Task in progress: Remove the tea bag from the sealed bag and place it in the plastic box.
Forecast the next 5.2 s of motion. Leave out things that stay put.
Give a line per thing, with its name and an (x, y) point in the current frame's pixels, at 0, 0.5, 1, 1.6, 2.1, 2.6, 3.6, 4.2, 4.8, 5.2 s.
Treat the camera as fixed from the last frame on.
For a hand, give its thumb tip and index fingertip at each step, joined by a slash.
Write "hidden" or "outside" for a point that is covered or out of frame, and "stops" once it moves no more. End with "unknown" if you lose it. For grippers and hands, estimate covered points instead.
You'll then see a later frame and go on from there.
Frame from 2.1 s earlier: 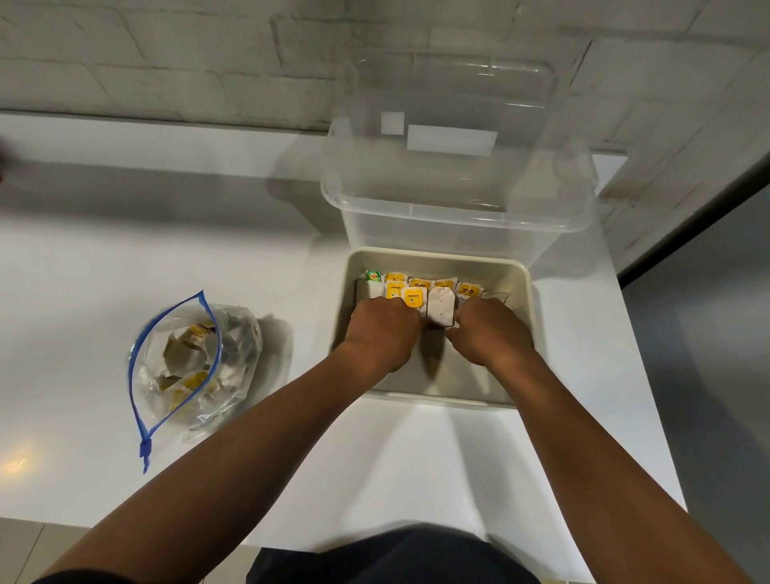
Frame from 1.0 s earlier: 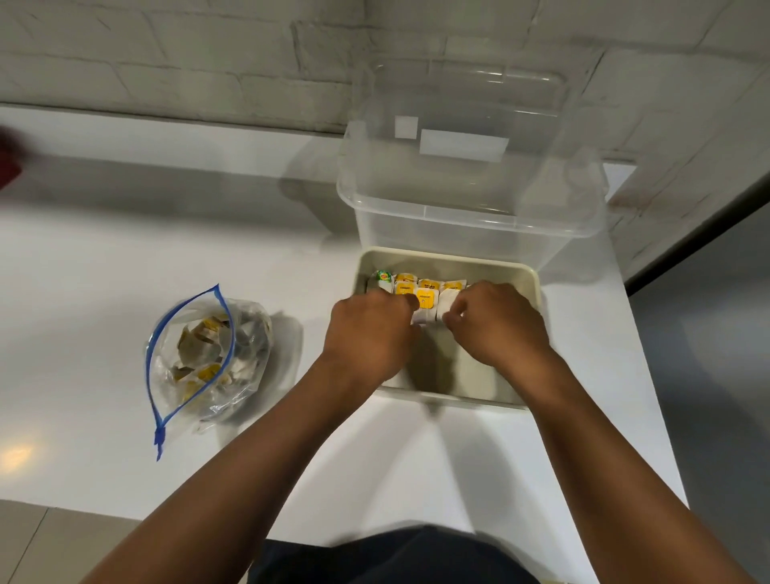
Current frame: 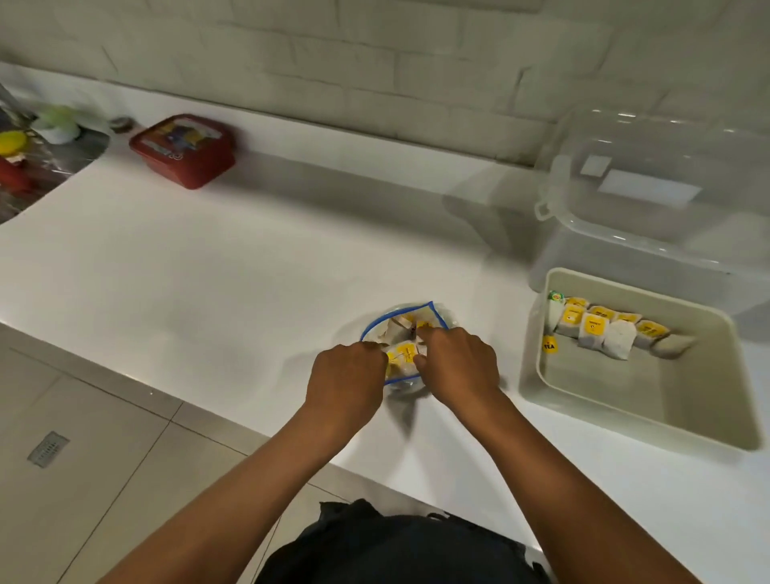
tea bag with yellow tag: hidden hidden (387, 322) (380, 335) (364, 335) (363, 344) (371, 341) (462, 311) (647, 342) (663, 364)
tea bag with yellow tag: hidden hidden hidden hidden hidden (390, 363) (403, 325) (495, 315) (713, 359) (711, 364)
left hand: (357, 370)/(367, 363) (359, 363)/(376, 353) (389, 331)/(396, 307) (373, 328)/(364, 331) (367, 329)/(367, 326) (367, 340)/(367, 343) (382, 335)/(380, 335) (474, 307)/(484, 303) (652, 348)/(655, 347) (660, 354)/(666, 352)
right hand: (422, 349)/(417, 336) (413, 343)/(408, 346) (402, 323)/(401, 325) (399, 346)/(397, 332) (393, 359)/(397, 356) (410, 354)/(403, 356) (426, 310)/(419, 322) (511, 309)/(504, 301) (693, 359)/(685, 357) (708, 352)/(699, 355)

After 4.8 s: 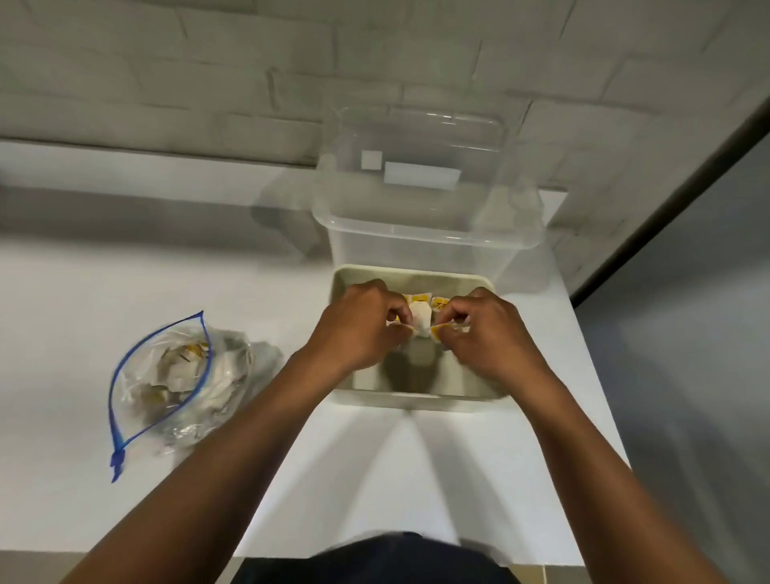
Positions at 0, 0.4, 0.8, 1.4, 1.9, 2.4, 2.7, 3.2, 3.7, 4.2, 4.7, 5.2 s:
clear zip bag with blue seal: (180, 388) (180, 388) (180, 388) (180, 388) (180, 388) (180, 388) (180, 388) (180, 388) (180, 388) (180, 388) (160, 400) (146, 402)
tea bag with yellow tag: (401, 324) (439, 337) (444, 331) (442, 328) (444, 323) (443, 321) (442, 317) (443, 317) (439, 320) stops
tea bag with yellow tag: (443, 329) (461, 331) (462, 331) (462, 333) (461, 323) (466, 322) (465, 320) (467, 319) (462, 321) stops
left hand: (410, 328)/(413, 326) (439, 328)/(446, 324) (441, 319)/(450, 314) (435, 303)/(434, 300) (433, 306)/(431, 303) (422, 327)/(423, 325) (442, 327)/(448, 318) (440, 331)/(450, 316) (397, 331)/(397, 303) (139, 400)/(156, 382) (112, 425)/(137, 384) (109, 395)/(140, 372)
right hand: (445, 329)/(438, 329) (472, 317)/(469, 320) (476, 324)/(472, 329) (477, 316)/(468, 322) (481, 312)/(471, 309) (489, 309)/(475, 301) (485, 316)/(471, 310) (489, 314)/(483, 301) (429, 326)/(426, 305) (188, 391)/(172, 386) (166, 392)/(182, 378) (159, 388)/(166, 376)

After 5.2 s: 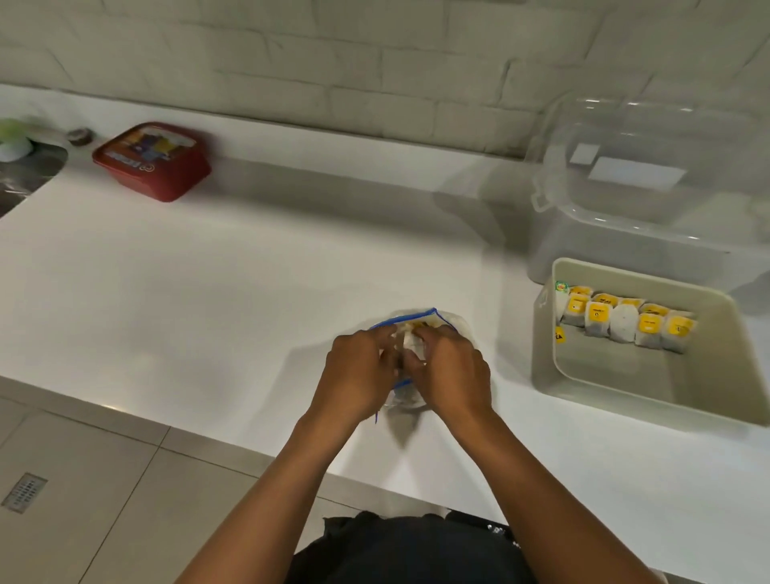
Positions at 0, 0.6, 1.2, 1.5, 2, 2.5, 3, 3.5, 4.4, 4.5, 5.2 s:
tea bag with yellow tag: (407, 343) (412, 335) (399, 324) (401, 332) (392, 333) (396, 323) (400, 325) (410, 324) (608, 305) (600, 317) (578, 312)
white tea bag: hidden hidden hidden hidden hidden (428, 318) (420, 318) (424, 324) (647, 281) (640, 295) (579, 321)
left hand: (385, 347)/(401, 332) (415, 347)/(411, 323) (381, 307)/(387, 308) (387, 318)/(389, 319) (380, 320)/(383, 322) (387, 314)/(383, 318) (396, 318)/(391, 325) (413, 319)/(412, 323) (611, 296)/(607, 295) (608, 303)/(604, 300) (576, 295)/(573, 295)
right hand: (410, 348)/(410, 339) (419, 336)/(404, 343) (441, 316)/(426, 310) (443, 341)/(432, 340) (407, 339)/(414, 335) (440, 326)/(450, 345) (424, 328)/(417, 331) (444, 313)/(422, 329) (665, 279)/(666, 282) (655, 290)/(659, 296) (587, 309)/(586, 314)

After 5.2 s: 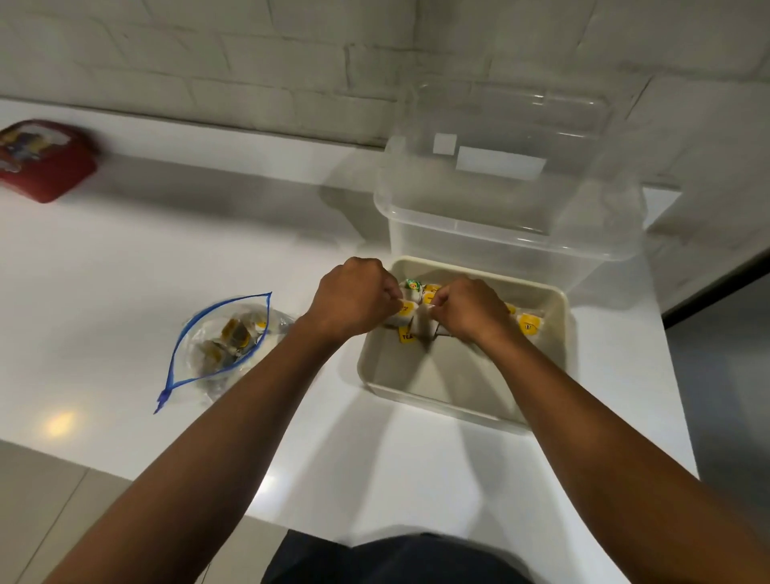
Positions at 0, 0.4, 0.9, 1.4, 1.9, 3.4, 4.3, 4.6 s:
left hand: (398, 296)/(400, 296) (396, 295)/(398, 295) (402, 296)/(402, 294) (406, 302)/(406, 296) (390, 294)/(400, 290) (385, 297)/(390, 295) (185, 346)/(200, 352) (178, 376)/(203, 364)
right hand: (431, 309)/(432, 313) (438, 311)/(439, 307) (426, 298)/(412, 283) (411, 307)/(410, 308) (418, 311)/(404, 309) (413, 320)/(398, 314) (233, 316)/(218, 316) (234, 353)/(225, 356)

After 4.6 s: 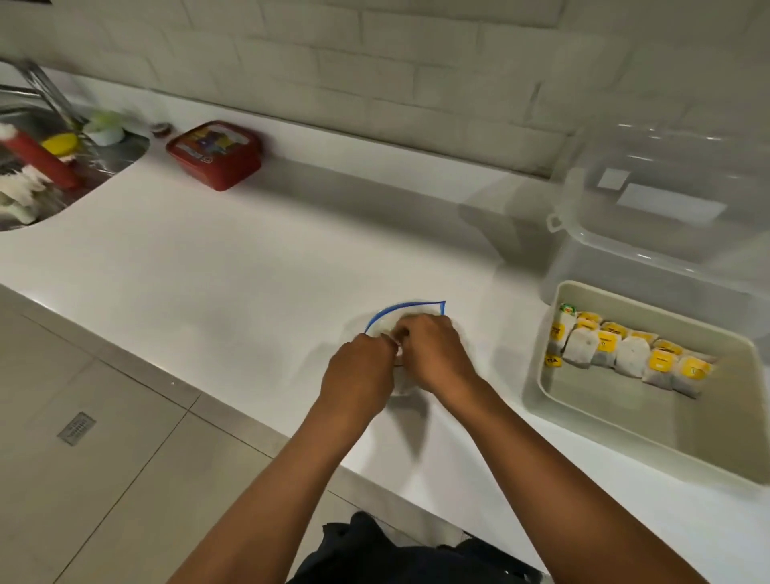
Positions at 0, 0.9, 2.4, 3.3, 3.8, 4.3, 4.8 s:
clear zip bag with blue seal: (407, 341) (377, 342) (368, 348) (379, 342) (402, 342) stops
tea bag with yellow tag: hidden (359, 330) (361, 289) (326, 319) (346, 320) (362, 328) (441, 328)
white tea bag: hidden hidden hidden hidden (387, 317) (387, 314) (476, 313)
left hand: (371, 357)/(384, 350) (352, 347)/(364, 340) (370, 290)/(374, 296) (336, 312)/(341, 323) (356, 313)/(364, 303) (364, 316)/(365, 315) (442, 311)/(448, 316)
right hand: (415, 345)/(402, 347) (392, 329)/(380, 317) (392, 304)/(378, 300) (403, 314)/(411, 329) (413, 314)/(403, 302) (410, 320)/(393, 315) (473, 310)/(469, 311)

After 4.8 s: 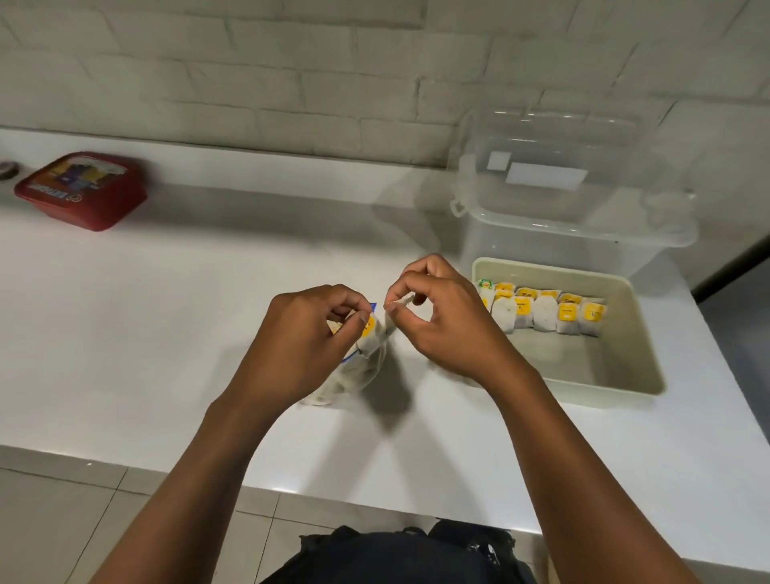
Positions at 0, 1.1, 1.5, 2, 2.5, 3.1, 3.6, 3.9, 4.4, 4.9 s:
clear zip bag with blue seal: (351, 364) (351, 364) (351, 364) (351, 364) (351, 364) (351, 364) (351, 364) (351, 364) (343, 338) (328, 359)
tea bag with yellow tag: (368, 331) (538, 329) (528, 339) (519, 326) stops
white tea bag: (398, 308) (580, 325) (561, 341) (547, 329) (544, 325) stops
left hand: (367, 314)/(374, 317) (548, 325)/(548, 319) (532, 323)/(538, 324) (516, 298)/(515, 301) (515, 292)/(512, 294) (526, 292)/(526, 291) (479, 300)/(473, 306) (345, 330)/(353, 338) (322, 378)/(327, 350) (319, 363)/(323, 368)
right hand: (397, 305)/(393, 307) (596, 313)/(590, 317) (575, 328)/(566, 332) (568, 314)/(565, 313) (566, 305)/(560, 307) (571, 302)/(564, 301) (494, 296)/(488, 300) (376, 318)/(369, 324) (348, 360)/(340, 356) (337, 354)/(329, 355)

